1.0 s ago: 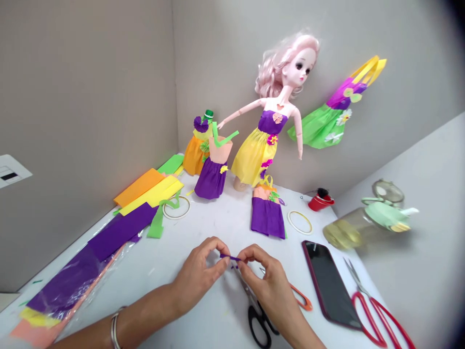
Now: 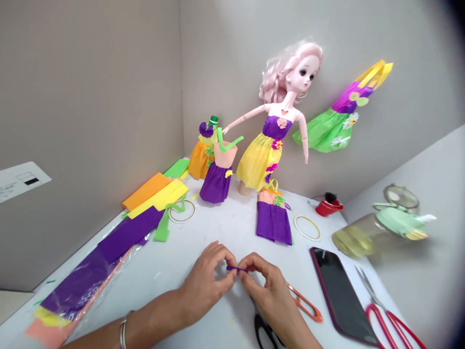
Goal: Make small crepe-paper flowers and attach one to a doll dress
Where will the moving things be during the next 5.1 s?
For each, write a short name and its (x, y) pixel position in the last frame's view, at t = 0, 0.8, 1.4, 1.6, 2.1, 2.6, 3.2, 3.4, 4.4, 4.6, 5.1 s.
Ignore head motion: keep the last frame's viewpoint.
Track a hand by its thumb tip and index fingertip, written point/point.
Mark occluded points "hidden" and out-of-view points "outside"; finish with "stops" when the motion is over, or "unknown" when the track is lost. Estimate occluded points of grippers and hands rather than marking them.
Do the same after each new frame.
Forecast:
small purple crepe-paper piece: (233, 269) (237, 289) (228, 244) (235, 253) (241, 263) (244, 266) (244, 264) (243, 264) (244, 265) (243, 265) (242, 262)
thin white tape roll with yellow core: (181, 210) (177, 210) (233, 276) (239, 279) (240, 277) (235, 275) (232, 279) (233, 279) (234, 283) (234, 284) (229, 287)
left hand: (233, 271)/(233, 272) (230, 287)/(234, 292) (224, 245)/(222, 250) (230, 255)/(229, 259) (234, 265)/(233, 267) (235, 268)/(235, 270) (236, 269)/(237, 272) (237, 269)/(234, 272) (238, 265)/(236, 272) (238, 265)/(236, 272) (237, 260)/(237, 265)
right hand: (241, 271)/(239, 276) (193, 223)/(182, 222) (247, 267)/(240, 258) (242, 272)/(237, 272) (239, 270)/(237, 279) (241, 271)/(238, 278) (243, 270)/(240, 281) (240, 271)/(238, 282) (241, 268)/(241, 275) stops

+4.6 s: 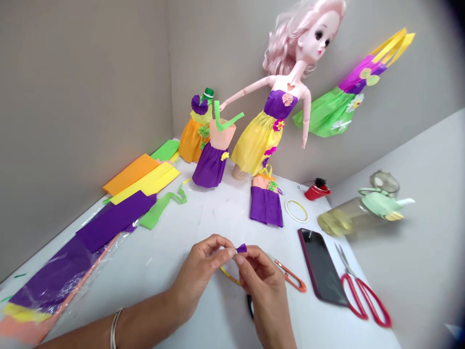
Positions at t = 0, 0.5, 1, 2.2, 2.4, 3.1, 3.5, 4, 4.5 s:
small purple crepe-paper piece: (240, 249) (239, 247) (227, 227) (225, 223) (226, 224) (220, 218) (216, 213) (249, 275) (253, 288)
thin white tape roll with yellow core: (232, 269) (227, 272) (223, 255) (221, 249) (223, 249) (219, 245) (211, 235) stops
black-handled scissors: (250, 302) (250, 302) (253, 291) (235, 272) (234, 270) (237, 269) (246, 291) (244, 302) (244, 302)
left hand: (235, 250)/(233, 256) (234, 246)/(235, 250) (224, 228)/(224, 232) (220, 225)/(220, 227) (221, 226)/(221, 228) (215, 221)/(217, 223) (211, 215)/(213, 214) (235, 264)/(242, 273) (239, 273)/(248, 286)
right hand: (238, 253)/(239, 260) (240, 255)/(236, 261) (262, 284)/(256, 279) (249, 275)/(224, 268) (247, 270)/(224, 264) (252, 269)/(228, 263) (250, 299)/(251, 276) (256, 254)/(243, 277) (248, 272)/(247, 282)

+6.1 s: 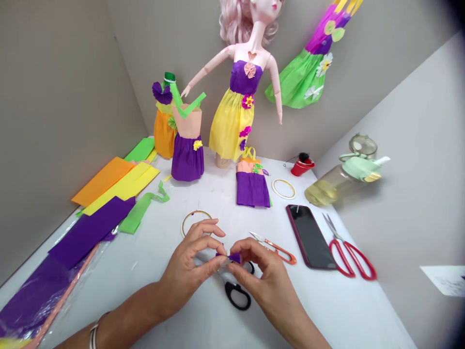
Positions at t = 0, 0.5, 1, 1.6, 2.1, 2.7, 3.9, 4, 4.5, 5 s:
small purple crepe-paper piece: (231, 258) (231, 258) (222, 260) (226, 262) (226, 260) (225, 254) (226, 246) stops
left hand: (223, 255)/(223, 259) (222, 256)/(224, 259) (224, 247)/(225, 261) (225, 257)/(223, 261) (224, 259)/(225, 263) (227, 259)/(227, 253) (220, 248)/(218, 249) (219, 249)/(220, 255) stops
right hand: (230, 265)/(231, 256) (233, 261)/(234, 266) (234, 264)/(227, 269) (230, 265)/(229, 272) (227, 262)/(229, 267) (230, 257)/(234, 267) (232, 251)/(234, 259) (231, 251)/(233, 259) (230, 256)/(226, 260) (230, 255)/(227, 260)

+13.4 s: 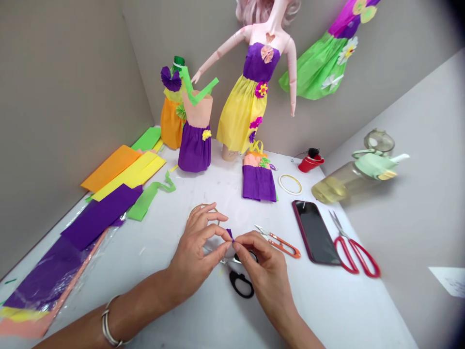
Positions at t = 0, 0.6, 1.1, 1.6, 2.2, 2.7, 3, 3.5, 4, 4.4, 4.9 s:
small purple crepe-paper piece: (230, 235) (230, 235) (230, 237) (231, 238) (235, 232) (232, 235) (233, 238) (224, 255) (225, 251) (235, 238) (241, 239)
left hand: (225, 239)/(228, 243) (223, 238)/(227, 244) (227, 241)/(227, 245) (228, 240)/(228, 245) (228, 235)/(227, 241) (231, 241)/(229, 246) (224, 241)/(230, 244) (218, 232)/(221, 237) (219, 235)/(223, 239) (220, 239)/(225, 240) (239, 249)/(244, 262)
right hand: (236, 244)/(233, 250) (237, 247)/(231, 252) (234, 244)/(232, 252) (235, 242)/(232, 249) (242, 239)/(239, 245) (238, 243)/(236, 249) (241, 244)/(241, 253) (234, 262)/(234, 269) (233, 259)/(234, 265) (246, 249)/(242, 258) (255, 254)/(244, 254)

